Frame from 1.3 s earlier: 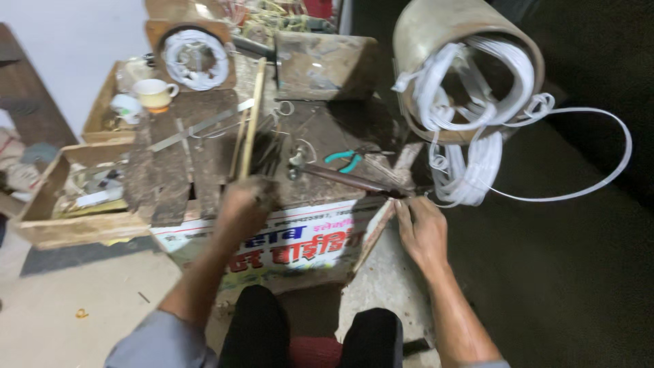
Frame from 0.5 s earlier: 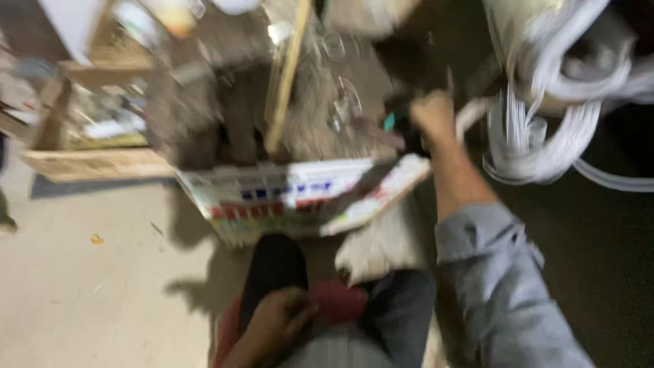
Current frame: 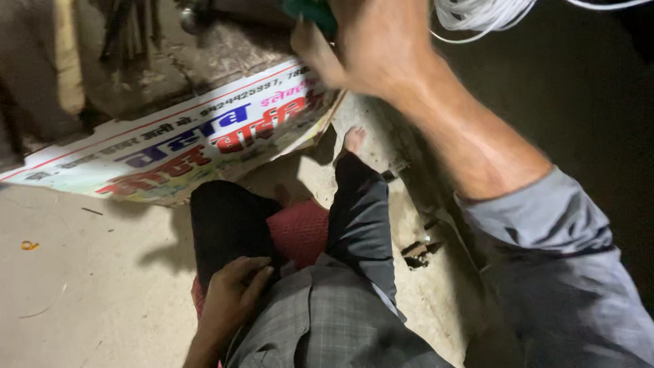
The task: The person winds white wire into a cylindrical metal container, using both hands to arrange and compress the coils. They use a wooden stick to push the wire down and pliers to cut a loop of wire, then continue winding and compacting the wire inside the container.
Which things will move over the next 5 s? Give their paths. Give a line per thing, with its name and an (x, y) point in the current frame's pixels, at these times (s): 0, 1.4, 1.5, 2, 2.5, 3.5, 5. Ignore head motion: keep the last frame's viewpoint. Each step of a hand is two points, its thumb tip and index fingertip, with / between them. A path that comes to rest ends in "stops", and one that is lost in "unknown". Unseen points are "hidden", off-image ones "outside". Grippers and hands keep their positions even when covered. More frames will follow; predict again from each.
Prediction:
teal-handled pliers: (310, 14) (576, 47) (603, 18) outside outside outside outside
left hand: (267, 271)/(266, 262) (293, 180)/(291, 170) (293, 146)/(291, 129) unknown
right hand: (325, 20)/(316, 10) (520, 81)/(519, 52) (544, 43)/(545, 30) outside outside outside outside

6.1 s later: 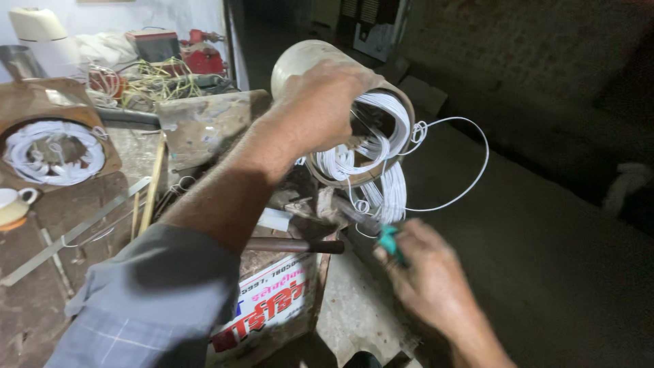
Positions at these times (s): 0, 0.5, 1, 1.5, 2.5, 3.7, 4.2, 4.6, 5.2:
teal-handled pliers: (380, 232) (373, 177) (366, 172) (366, 168) (380, 180) (381, 181) (385, 184) (476, 265) (376, 204)
left hand: (352, 124)/(375, 80) (355, 135)/(377, 79) (361, 158)/(372, 78) (350, 141)/(373, 79) (358, 185)/(376, 85) (339, 151)/(372, 90) (329, 146)/(372, 105) (330, 148)/(365, 104) (330, 153)/(352, 122)
right hand: (382, 252)/(388, 242) (393, 195)/(399, 188) (369, 184)/(386, 176) (383, 193)/(396, 187) (383, 199)/(405, 192) (397, 204)/(406, 197) (388, 202)/(404, 199) (521, 322)/(519, 288) (372, 223)/(385, 221)

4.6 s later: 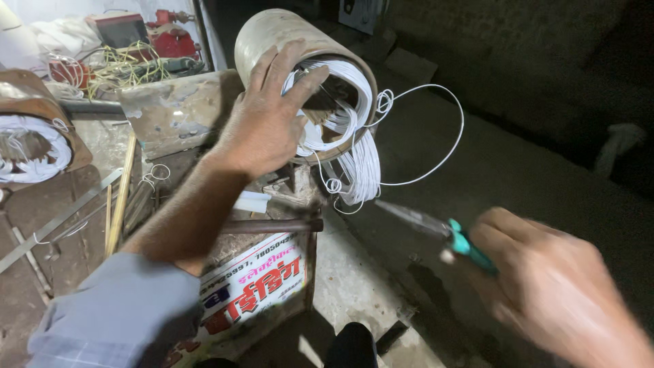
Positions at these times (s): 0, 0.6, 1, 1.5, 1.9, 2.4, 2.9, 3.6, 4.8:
teal-handled pliers: (445, 231) (344, 178) (333, 172) (342, 168) (369, 208) (376, 279) (283, 209) (249, 191) (249, 191)
white folded insulation strip: (312, 136) (312, 136) (318, 151) (325, 167) (330, 180) (292, 243) (231, 189) (221, 179) (221, 179)
left hand: (292, 122)/(322, 72) (291, 127)/(312, 92) (316, 124)/(332, 51) (335, 153)/(374, 53) (331, 147)/(374, 55) (334, 141)/(324, 50) (120, 272)/(98, 241) (146, 226)/(144, 231) (272, 253)/(274, 232)
right hand: (488, 283)/(487, 251) (341, 196)/(354, 194) (346, 200)/(353, 192) (341, 189)/(359, 181) (377, 238)/(399, 227) (373, 294)/(394, 295) (300, 221)/(300, 209) (248, 265)/(256, 243) (307, 233)/(302, 214)

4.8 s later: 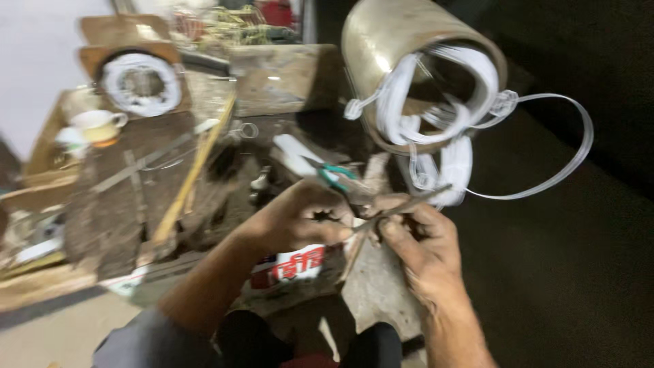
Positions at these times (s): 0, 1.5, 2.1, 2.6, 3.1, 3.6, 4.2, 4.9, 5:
metal cylinder with white wire coils: (421, 72) (412, 68) (404, 70) (410, 66) (412, 66) (415, 65) (417, 65) (416, 69) (415, 70)
thin dark wooden stick: (404, 206) (447, 151) (444, 137) (406, 130) (393, 117) (387, 108) stops
thin light-brown wooden stick: (354, 256) (240, 169) stops
left hand: (343, 236)/(349, 215) (374, 110)/(340, 57) (377, 113)/(349, 97) (379, 116)/(360, 84) (382, 114)/(357, 88) (358, 115)/(359, 110) (354, 110)/(354, 101) (347, 117)/(344, 105) (345, 116)/(348, 106)
right hand: (382, 226)/(380, 204) (464, 181)/(469, 175) (456, 166)/(462, 160) (410, 152)/(416, 143) (394, 150)/(402, 138) (388, 143)/(389, 132) (387, 164)/(391, 129) (385, 145)/(386, 123) (384, 146)/(388, 125)

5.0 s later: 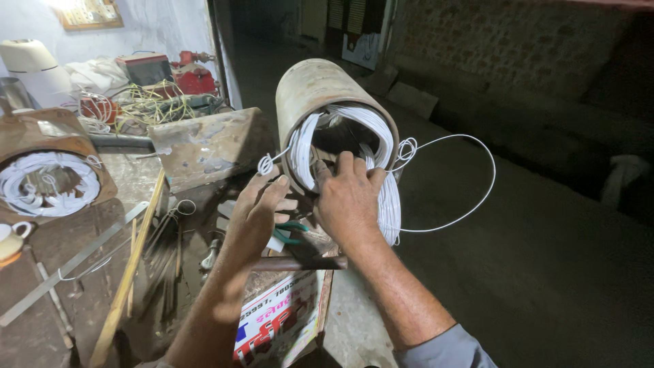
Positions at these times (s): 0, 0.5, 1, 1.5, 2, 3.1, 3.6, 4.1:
thin dark wooden stick: hidden hidden hidden hidden (231, 250) (408, 161) (410, 152) (388, 155)
long bamboo strip: (130, 268) (130, 268) (130, 268) (116, 267) (128, 256) stops
left hand: (283, 179)/(284, 167) (274, 196)/(281, 190) (149, 274)/(151, 269) (150, 274)/(153, 277) (222, 268)/(225, 271) (375, 220)/(358, 201) (389, 215)/(387, 164) (396, 216)/(388, 161)
right hand: (326, 197)/(325, 177) (323, 196)/(326, 179) (363, 298)/(363, 274) (413, 361)/(410, 346) (380, 319)/(377, 295) (456, 194)/(467, 199) (470, 173)/(476, 184) (442, 177)/(426, 171)

